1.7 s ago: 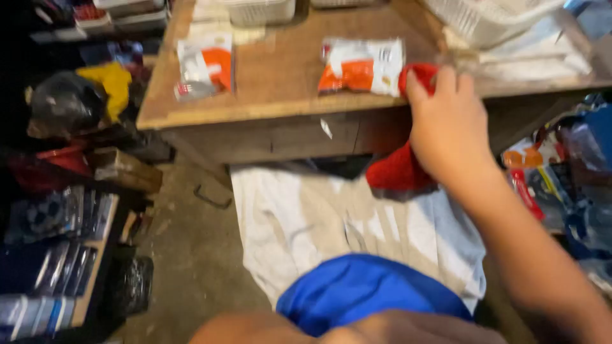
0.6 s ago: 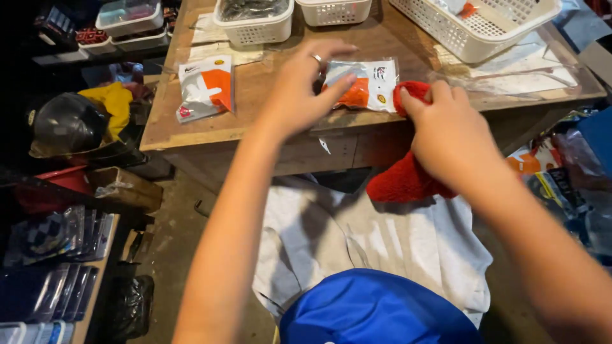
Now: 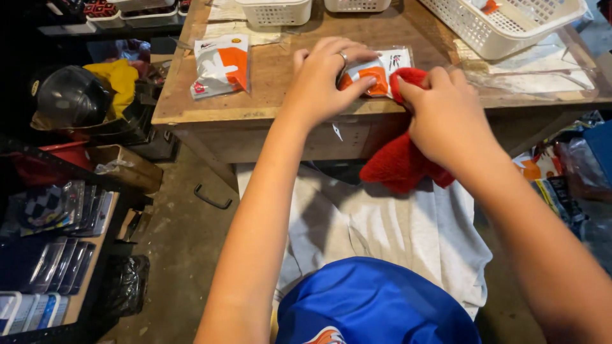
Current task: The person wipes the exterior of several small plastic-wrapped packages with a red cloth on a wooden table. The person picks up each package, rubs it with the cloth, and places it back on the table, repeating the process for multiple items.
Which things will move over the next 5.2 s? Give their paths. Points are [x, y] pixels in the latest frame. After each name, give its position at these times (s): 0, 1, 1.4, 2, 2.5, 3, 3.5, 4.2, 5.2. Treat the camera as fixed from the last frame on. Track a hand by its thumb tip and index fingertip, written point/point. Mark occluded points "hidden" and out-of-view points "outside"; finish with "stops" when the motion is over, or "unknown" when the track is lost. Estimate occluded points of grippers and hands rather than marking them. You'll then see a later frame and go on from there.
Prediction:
red cloth: [400, 158] [404, 159] [432, 154] [403, 160] [420, 132] [409, 140] [404, 153] [410, 133] [418, 143]
left hand: [373, 82]/[373, 57] [362, 71]/[368, 54] [360, 74]/[368, 47] [371, 78]/[368, 67] [373, 77]/[370, 62] [376, 75]/[372, 61] [377, 75]/[371, 64] [375, 70]/[366, 58] [369, 71]/[359, 56]
right hand: [416, 107]/[399, 82] [413, 108]/[401, 96] [440, 96]/[437, 88] [403, 98]/[407, 94] [426, 60]/[418, 50] [406, 82]/[392, 65] [400, 91]/[388, 74] [398, 74]/[391, 69] [413, 76]/[409, 74]

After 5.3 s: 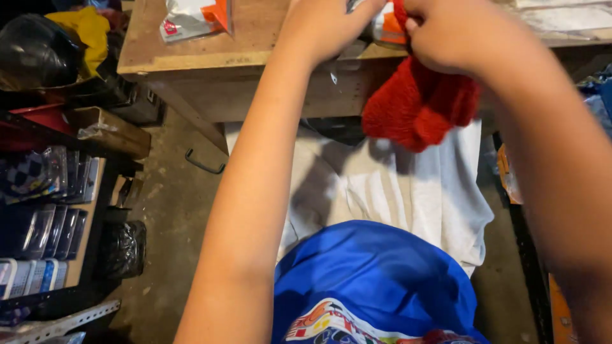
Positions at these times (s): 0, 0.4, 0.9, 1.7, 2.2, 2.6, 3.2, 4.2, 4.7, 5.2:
red cloth: [421, 100] [410, 102] [386, 107] [402, 106] [398, 107] [408, 91] [401, 103] [396, 92] [411, 110] [395, 105]
white and orange plastic package: [384, 21] [378, 23] [378, 22] [377, 8] [373, 10] [371, 8] [371, 7] [373, 1] [373, 7] [369, 7]
left hand: outside [377, 10]/outside [376, 6]/outside [375, 6]/outside [375, 7]/outside [371, 7]/outside [363, 7]/outside stops
right hand: [422, 29]/[414, 31] [407, 33]/[405, 16] [399, 26]/[406, 21] [404, 22]/[406, 23] [393, 13]/[410, 27] [412, 2]/[405, 5] [394, 0]/[404, 12] [403, 10]/[399, 14] [409, 24]/[409, 19] [391, 35]/[387, 27]

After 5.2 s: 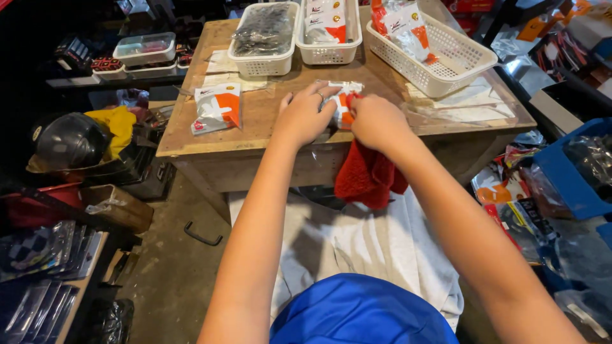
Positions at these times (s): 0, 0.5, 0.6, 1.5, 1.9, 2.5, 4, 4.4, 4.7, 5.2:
red cloth: [367, 170] [369, 171] [371, 171] [390, 161] [386, 160] [378, 162] [388, 159] [386, 161] [389, 161] [369, 170]
left hand: [334, 102]/[340, 91] [333, 104]/[340, 96] [333, 104]/[339, 96] [320, 100]/[341, 92] [325, 113]/[340, 93] [330, 124]/[345, 88] [346, 128]/[344, 115] [331, 122]/[331, 117] [336, 128]/[335, 123] [339, 136]/[338, 131]
right hand: [358, 120]/[356, 115] [352, 101]/[364, 104] [353, 99]/[364, 102] [364, 103]/[360, 104] [371, 106]/[369, 97] [363, 116]/[370, 94] [395, 110]/[400, 93] [380, 114]/[380, 104] [381, 120]/[387, 100] [378, 110]/[386, 89]

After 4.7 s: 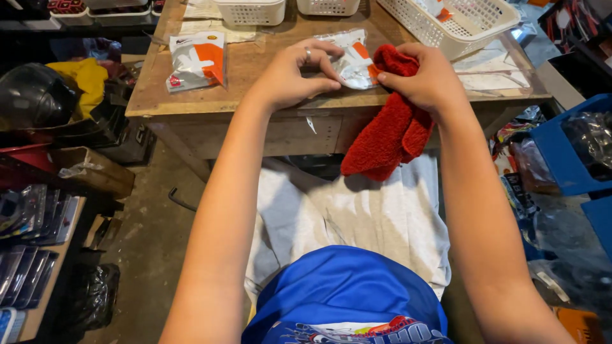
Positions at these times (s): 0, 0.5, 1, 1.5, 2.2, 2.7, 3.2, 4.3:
red cloth: [390, 129] [370, 139] [361, 151] [346, 150] [358, 152] [397, 150] [354, 153] [350, 148]
right hand: [385, 81]/[392, 59] [384, 68]/[395, 43] [369, 103]/[370, 84] [351, 102]/[353, 90] [366, 102]/[367, 91] [428, 86]/[433, 78] [359, 104]/[356, 80] [351, 101]/[350, 76]

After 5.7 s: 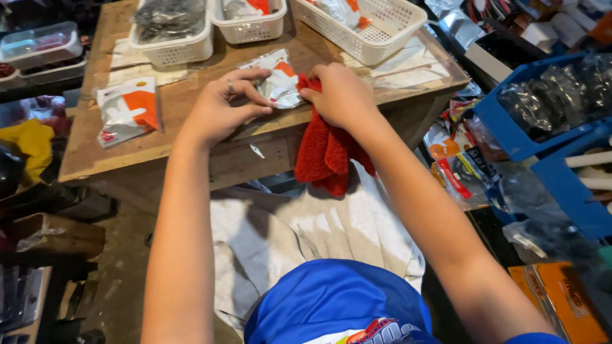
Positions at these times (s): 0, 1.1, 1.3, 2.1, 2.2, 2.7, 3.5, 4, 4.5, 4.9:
red cloth: [323, 148] [324, 145] [306, 164] [307, 168] [295, 167] [299, 167] [329, 134] stops
white and orange plastic package: [277, 79] [293, 83] [291, 81] [288, 84] [287, 81] [290, 81] [284, 82] [270, 87] [274, 90] [246, 81]
left hand: [265, 114]/[262, 109] [277, 119]/[273, 117] [275, 118]/[266, 118] [270, 122]/[274, 84] [270, 120]/[275, 82] [262, 100]/[274, 82] [251, 96]/[251, 61] [227, 85]/[207, 48] [284, 115]/[273, 80] [254, 100]/[237, 67]
right hand: [305, 93]/[317, 85] [331, 83]/[327, 65] [306, 119]/[290, 95] [304, 124]/[286, 105] [289, 123]/[276, 109] [292, 127]/[284, 115] [318, 63]/[324, 61] [316, 72]/[328, 64] [316, 71]/[333, 67] [318, 72]/[334, 68]

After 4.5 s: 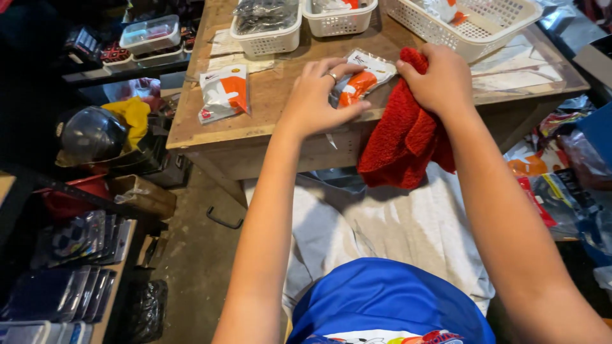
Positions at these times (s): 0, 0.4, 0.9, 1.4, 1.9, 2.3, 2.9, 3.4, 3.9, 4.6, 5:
white and orange plastic package: [360, 80] [330, 69] [231, 54] [223, 81] [222, 83] [223, 83] stops
large white perforated basket: [464, 16] [464, 16] [464, 16] [464, 16] [464, 16] [464, 16] [475, 22] [477, 11] [493, 8] [507, 28] [508, 15]
white and orange plastic package: [444, 10] [444, 10] [444, 10] [444, 10] [444, 10] [444, 10] [444, 10] [444, 10] [444, 10] [441, 17] outside
left hand: [365, 107]/[360, 70] [336, 89]/[324, 55] [253, 74]/[240, 46] [236, 82]/[224, 74] [240, 96]/[220, 77] [239, 96]/[223, 73] [258, 92]/[215, 63] [249, 82]/[204, 60] [345, 80]/[336, 56] [400, 26]/[401, 8] [385, 7]/outside
right hand: [402, 65]/[421, 62] [403, 67]/[422, 64] [401, 68]/[419, 64] [404, 68]/[423, 65] [402, 68]/[420, 67] [402, 68]/[421, 67] [403, 67]/[431, 25] [411, 62]/[439, 31] [417, 64]/[434, 38] [418, 74]/[437, 46] [416, 74]/[441, 38]

